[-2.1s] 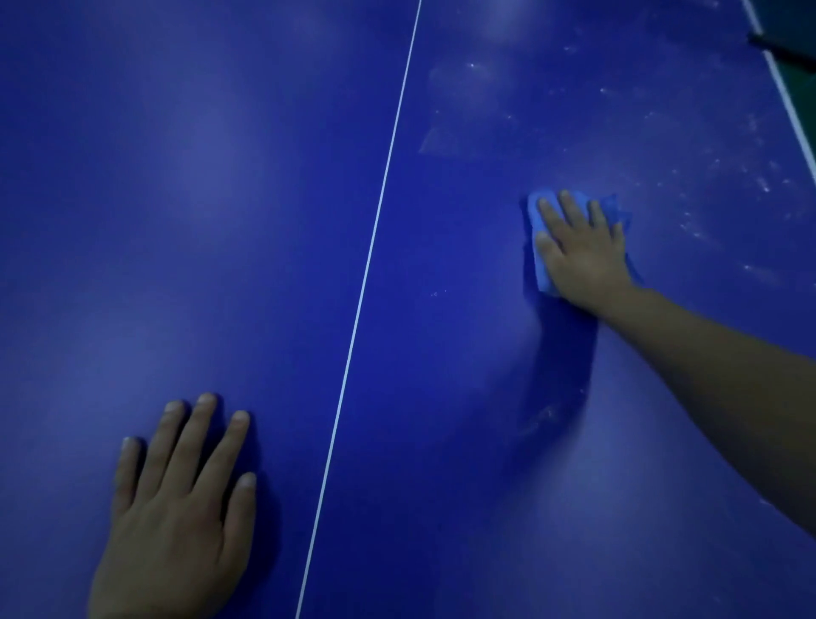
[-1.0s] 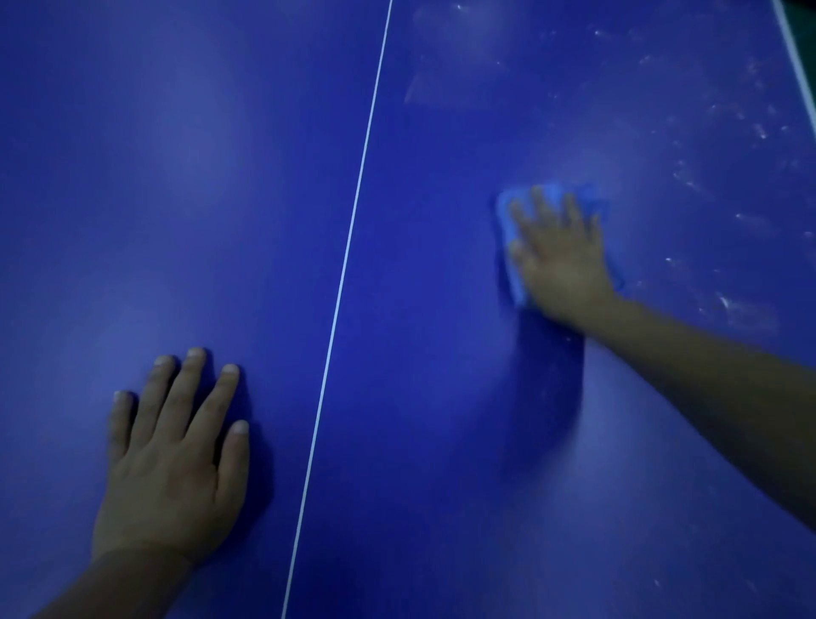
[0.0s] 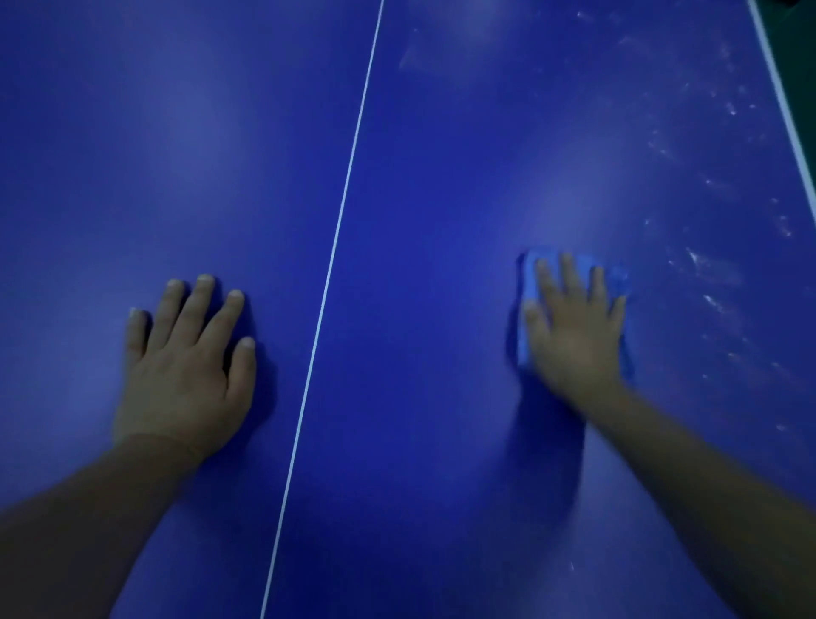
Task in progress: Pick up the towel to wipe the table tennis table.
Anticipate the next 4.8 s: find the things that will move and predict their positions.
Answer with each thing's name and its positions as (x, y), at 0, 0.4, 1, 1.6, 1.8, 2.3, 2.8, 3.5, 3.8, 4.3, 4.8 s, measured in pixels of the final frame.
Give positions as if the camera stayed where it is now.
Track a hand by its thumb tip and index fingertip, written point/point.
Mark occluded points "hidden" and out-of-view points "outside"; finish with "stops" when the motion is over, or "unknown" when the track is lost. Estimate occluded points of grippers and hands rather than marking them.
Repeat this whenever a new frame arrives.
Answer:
blue towel: (573, 314) (604, 397) outside outside outside outside outside outside outside outside outside
left hand: (243, 340)/(228, 298) (248, 380)/(228, 318) outside outside outside outside outside outside outside outside outside
right hand: (529, 303)/(544, 262) (559, 378)/(572, 331) (569, 589)/(599, 532) outside outside outside outside outside outside outside outside

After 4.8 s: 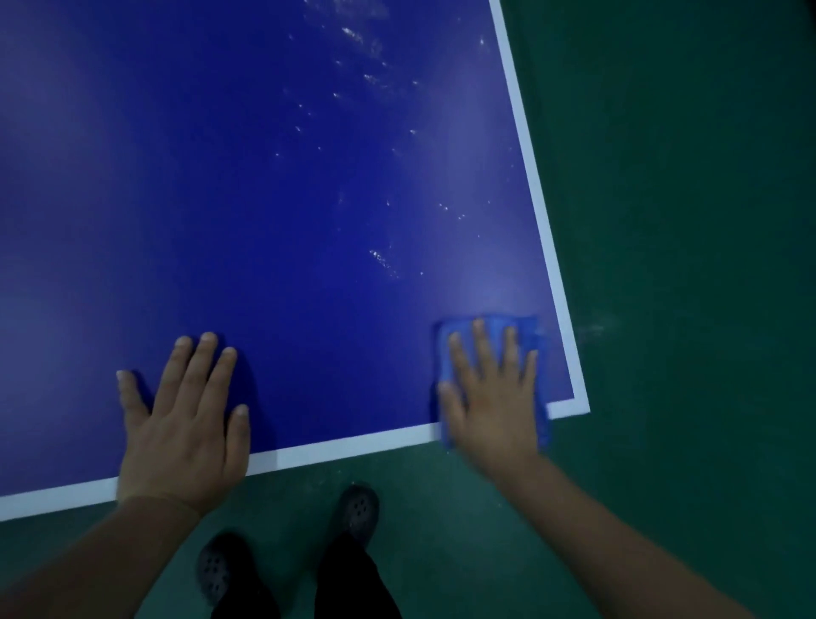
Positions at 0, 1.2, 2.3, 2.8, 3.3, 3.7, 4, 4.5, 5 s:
blue towel: (492, 380) (507, 332) (513, 244) (520, 208) (483, 347) (290, 305) (331, 105) (348, 181) (350, 204)
left hand: (235, 403)/(217, 353) (236, 402)/(217, 354) (230, 403)/(212, 368) (233, 402)/(212, 369) (243, 403)/(214, 366) (235, 395)/(210, 367) (269, 375)/(219, 363) (284, 374)/(243, 363) (284, 369)/(244, 357)
right hand: (446, 376)/(459, 329) (463, 325)/(473, 279) (479, 231)/(495, 200) (486, 206)/(497, 172) (438, 333)/(455, 289) (247, 346)/(222, 303) (297, 128)/(278, 97) (328, 222)/(291, 196) (344, 254)/(303, 237)

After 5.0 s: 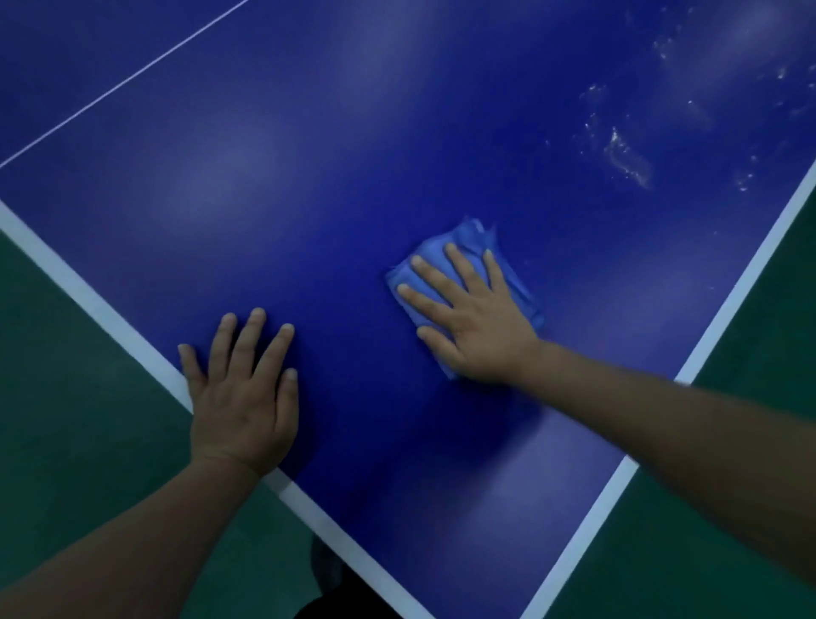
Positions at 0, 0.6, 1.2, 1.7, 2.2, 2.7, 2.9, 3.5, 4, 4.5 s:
blue towel: (463, 296) (569, 339) (534, 457) (597, 364) (713, 272) (742, 242) (702, 279) (695, 277) (530, 226) (565, 110)
left hand: (288, 367)/(279, 328) (291, 370)/(283, 327) (296, 372)/(282, 329) (301, 388)/(277, 344) (542, 389)/(500, 347) (543, 382)/(501, 343) (538, 383)/(498, 344) (546, 370)/(505, 341) (535, 274)/(477, 251) (529, 278)/(484, 260)
right hand: (420, 327)/(405, 286) (521, 330)/(523, 281) (481, 450)/(488, 399) (553, 358)/(558, 311) (671, 271)/(664, 232) (698, 244)/(697, 206) (657, 282)/(653, 239) (657, 298)/(632, 262) (512, 272)/(479, 245) (530, 131)/(513, 99)

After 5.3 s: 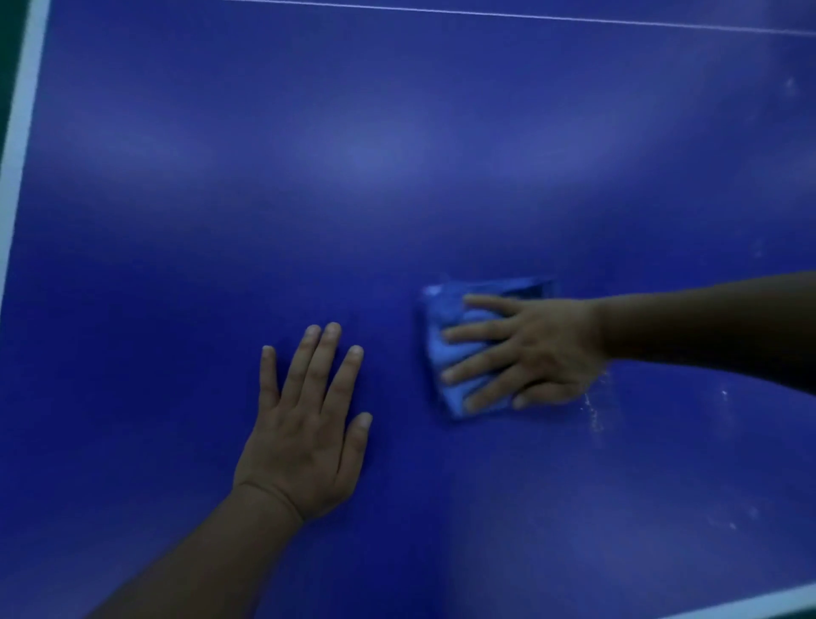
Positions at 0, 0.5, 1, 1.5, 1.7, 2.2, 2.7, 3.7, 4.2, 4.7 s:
blue towel: (491, 343) (597, 435) (615, 541) (509, 554) (704, 587) (708, 525) outside (747, 328) outside outside
left hand: (361, 409)/(351, 344) (364, 415)/(359, 362) (365, 413)/(358, 359) (378, 427)/(384, 373) (378, 425)/(385, 373) (377, 425)/(380, 372) (537, 455)/(514, 387) (538, 441)/(511, 387) (539, 444)/(510, 390) (551, 445)/(514, 385)
right hand: (500, 388)/(451, 381) (588, 501)/(540, 466) (570, 581)/(545, 520) (446, 547)/(462, 489) (654, 548)/(686, 503) (658, 492)/(687, 450) outside (699, 332)/(689, 288) (796, 384)/(808, 340) outside

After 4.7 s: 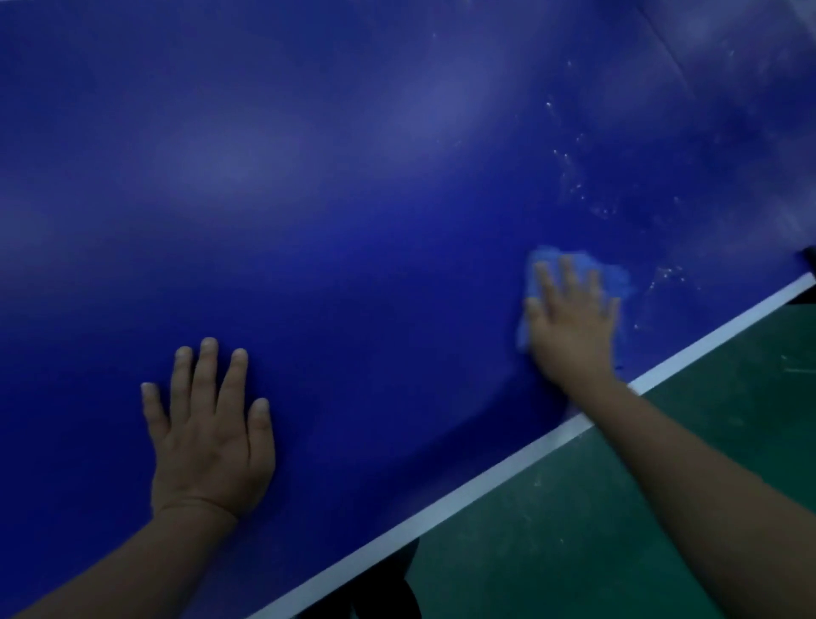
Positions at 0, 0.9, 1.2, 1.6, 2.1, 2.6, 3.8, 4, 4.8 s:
blue towel: (571, 304) (460, 459) (587, 403) (476, 455) (541, 371) (555, 346) (488, 320) (476, 241) (403, 94)
left hand: (259, 397)/(233, 352) (255, 404)/(229, 354) (257, 403)/(230, 354) (256, 403)/(229, 353) (256, 404)/(229, 354) (256, 401)/(229, 352) (256, 394)/(232, 361) (291, 317)/(265, 302) (333, 198)/(300, 192)
right hand: (533, 299)/(544, 263) (410, 458)/(421, 402) (575, 395)/(582, 368) (452, 439)/(451, 408) (531, 336)/(535, 311) (535, 326)/(538, 296) (445, 325)/(434, 292) (442, 255)/(420, 226) (375, 109)/(350, 97)

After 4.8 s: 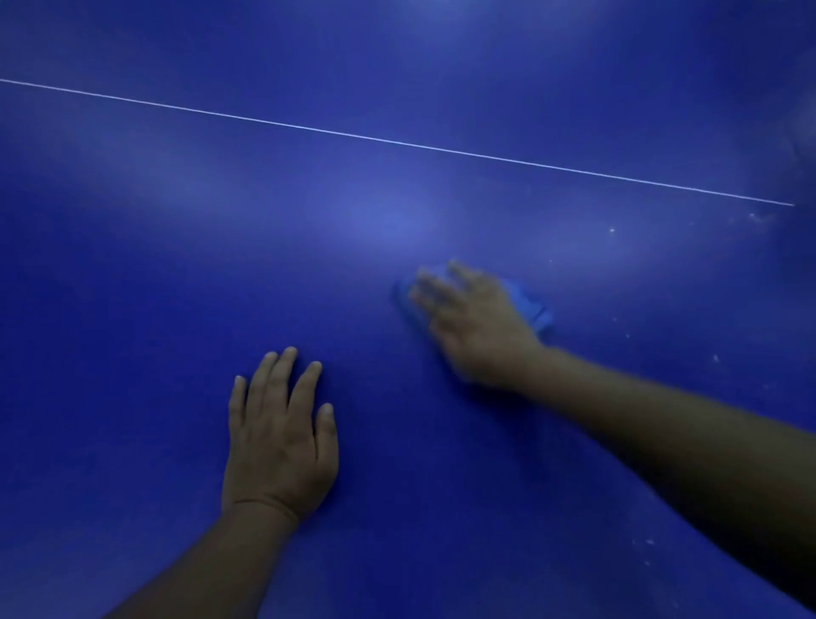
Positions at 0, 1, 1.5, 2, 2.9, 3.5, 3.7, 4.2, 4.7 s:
blue towel: (474, 314) (583, 282) (560, 206) (568, 215) (633, 276) (652, 299) (638, 414) (645, 592) outside
left hand: (321, 404)/(307, 368) (329, 404)/(311, 359) (329, 405)/(312, 360) (330, 405)/(312, 359) (332, 404)/(312, 364) (335, 400)/(313, 359) (337, 401)/(314, 358) (350, 472)/(327, 408) outside/(385, 575)
right hand: (433, 318)/(420, 290) (549, 255)/(564, 229) (529, 189)/(547, 161) (535, 198)/(541, 170) (593, 267)/(583, 249) (609, 288)/(590, 256) (593, 426)/(568, 390) outside/(554, 576) outside

